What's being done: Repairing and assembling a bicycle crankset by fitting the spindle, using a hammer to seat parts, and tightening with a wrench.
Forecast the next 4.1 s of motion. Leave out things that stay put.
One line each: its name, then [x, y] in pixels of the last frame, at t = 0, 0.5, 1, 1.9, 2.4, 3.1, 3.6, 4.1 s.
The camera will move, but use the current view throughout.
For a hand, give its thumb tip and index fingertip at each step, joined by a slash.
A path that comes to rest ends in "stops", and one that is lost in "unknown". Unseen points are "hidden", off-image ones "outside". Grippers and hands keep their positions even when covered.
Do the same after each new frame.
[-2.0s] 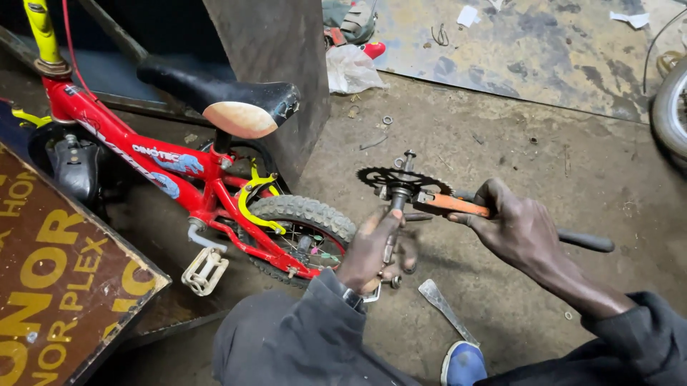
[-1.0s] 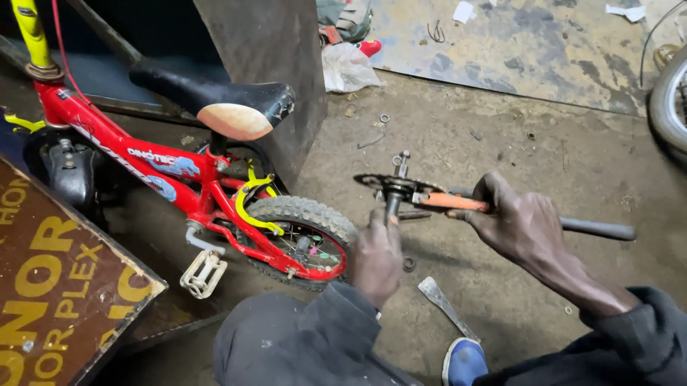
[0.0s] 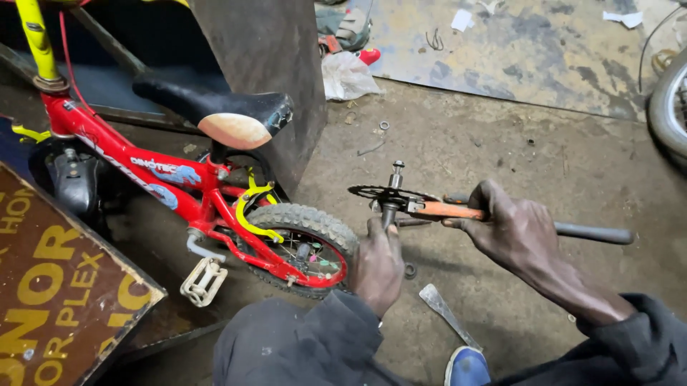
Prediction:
toothed chainring on steel spindle: [393, 195] [394, 194] [397, 187] [397, 183] [397, 176] [412, 198] [420, 192] [414, 191]
orange pipe wrench with black grip: [483, 216] [487, 204] [490, 203] [490, 203] [491, 201] [498, 261] [486, 300] [475, 287]
steel bearing cone ring: [390, 204] [394, 200] [396, 194] [395, 191] [393, 185] [410, 205] [418, 200] [412, 199]
left hand: [392, 227]/[382, 228] [404, 223]/[408, 224] [400, 229]/[396, 227] [394, 218]/[395, 216] [396, 217]/[383, 211] [407, 222]/[416, 232] [416, 226]/[425, 227] [402, 224]/[425, 227]
right hand: [456, 221]/[482, 207] [457, 213]/[483, 199] [468, 208]/[486, 198] [466, 208]/[488, 197] [468, 204]/[489, 196] [471, 271]/[485, 256] [486, 299]/[489, 298] [429, 201]/[413, 219]

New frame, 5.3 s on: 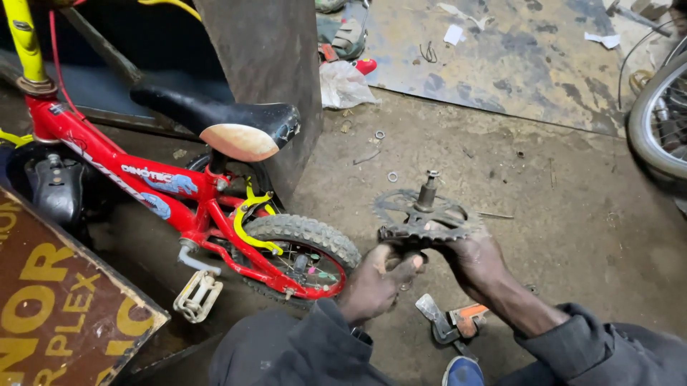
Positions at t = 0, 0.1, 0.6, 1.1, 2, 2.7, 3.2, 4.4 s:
toothed chainring on steel spindle: [423, 214] [422, 211] [432, 206] [434, 203] [428, 206] [429, 198] [478, 150] [462, 132]
left hand: [419, 260]/[414, 253] [424, 262]/[417, 258] [426, 259]/[413, 249] [425, 252]/[419, 241] [424, 254]/[417, 246] [426, 247]/[405, 232] [477, 209]/[449, 188] [464, 170]/[458, 165]
right hand: [430, 236]/[426, 211] [427, 235]/[426, 211] [436, 231]/[444, 213] [437, 226]/[440, 216] [429, 232]/[426, 207] [437, 220]/[427, 198] [485, 181]/[487, 154] [476, 151]/[463, 136]

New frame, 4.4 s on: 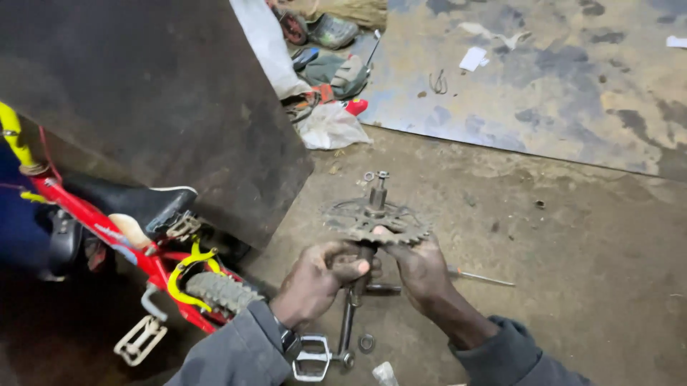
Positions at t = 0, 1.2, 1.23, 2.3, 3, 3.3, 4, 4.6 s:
toothed chainring on steel spindle: [375, 220] [385, 234] [385, 235] [378, 241] [400, 247] [415, 227] [386, 227] [387, 222]
left hand: [363, 270]/[365, 259] [379, 289]/[381, 272] [376, 288]/[383, 278] [359, 288]/[346, 258] [341, 288]/[337, 262] [351, 264]/[355, 247] [356, 276]/[352, 288] [347, 271]/[359, 258]
right hand: [387, 247]/[374, 225] [397, 262]/[391, 246] [395, 263]/[389, 254] [407, 284]/[389, 250] [477, 273]/[469, 243] [435, 265]/[436, 229] [412, 261]/[394, 234] [401, 264]/[398, 229]

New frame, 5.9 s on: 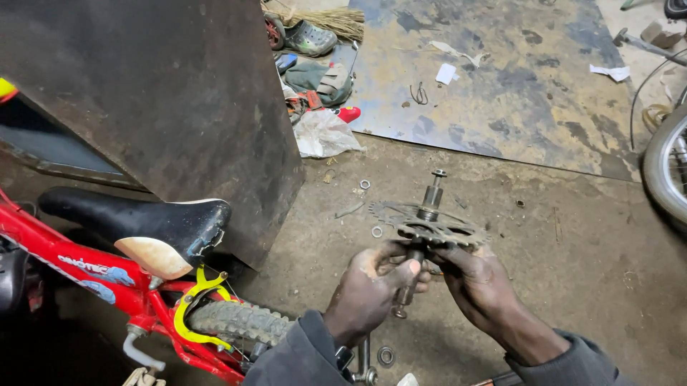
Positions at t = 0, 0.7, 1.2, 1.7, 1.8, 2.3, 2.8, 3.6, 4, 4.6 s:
toothed chainring on steel spindle: [425, 223] [411, 222] [409, 230] [398, 227] [394, 227] [391, 231] [396, 240] [350, 285] [374, 261] [406, 225]
steel bearing cone ring: [416, 246] [407, 244] [404, 248] [393, 246] [390, 243] [382, 245] [379, 251] [330, 313] [333, 286] [335, 260]
left hand: [413, 268]/[420, 256] [404, 270]/[410, 258] [401, 271]/[409, 257] [385, 254]/[393, 247] [383, 251]/[391, 250] [362, 234]/[382, 251] [390, 251]/[387, 252] [342, 349]/[350, 291] [342, 303]/[344, 286] [353, 265]/[337, 254]
right hand: [443, 254]/[439, 253] [436, 238]/[412, 245] [424, 252]/[415, 252] [412, 258]/[406, 251] [410, 261]/[408, 252] [423, 245]/[412, 234] [427, 209]/[411, 212] unknown

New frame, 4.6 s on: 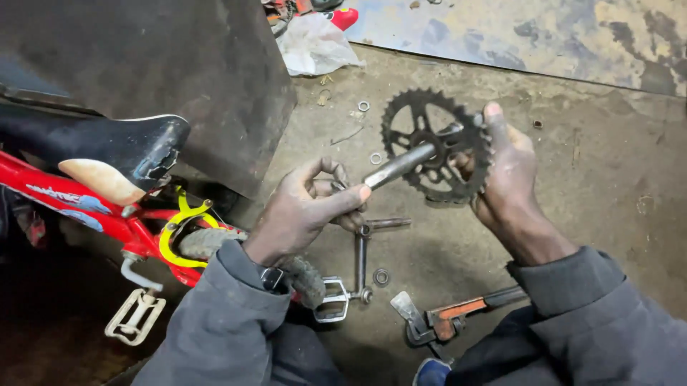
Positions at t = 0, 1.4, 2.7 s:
toothed chainring on steel spindle: [434, 148] [520, 145] [441, 157]
left hand: [363, 195]/[345, 182] [347, 189]/[347, 194] [377, 183]/[384, 202]
right hand: [494, 108]/[472, 128] [581, 119]/[561, 133] [487, 116]/[472, 134]

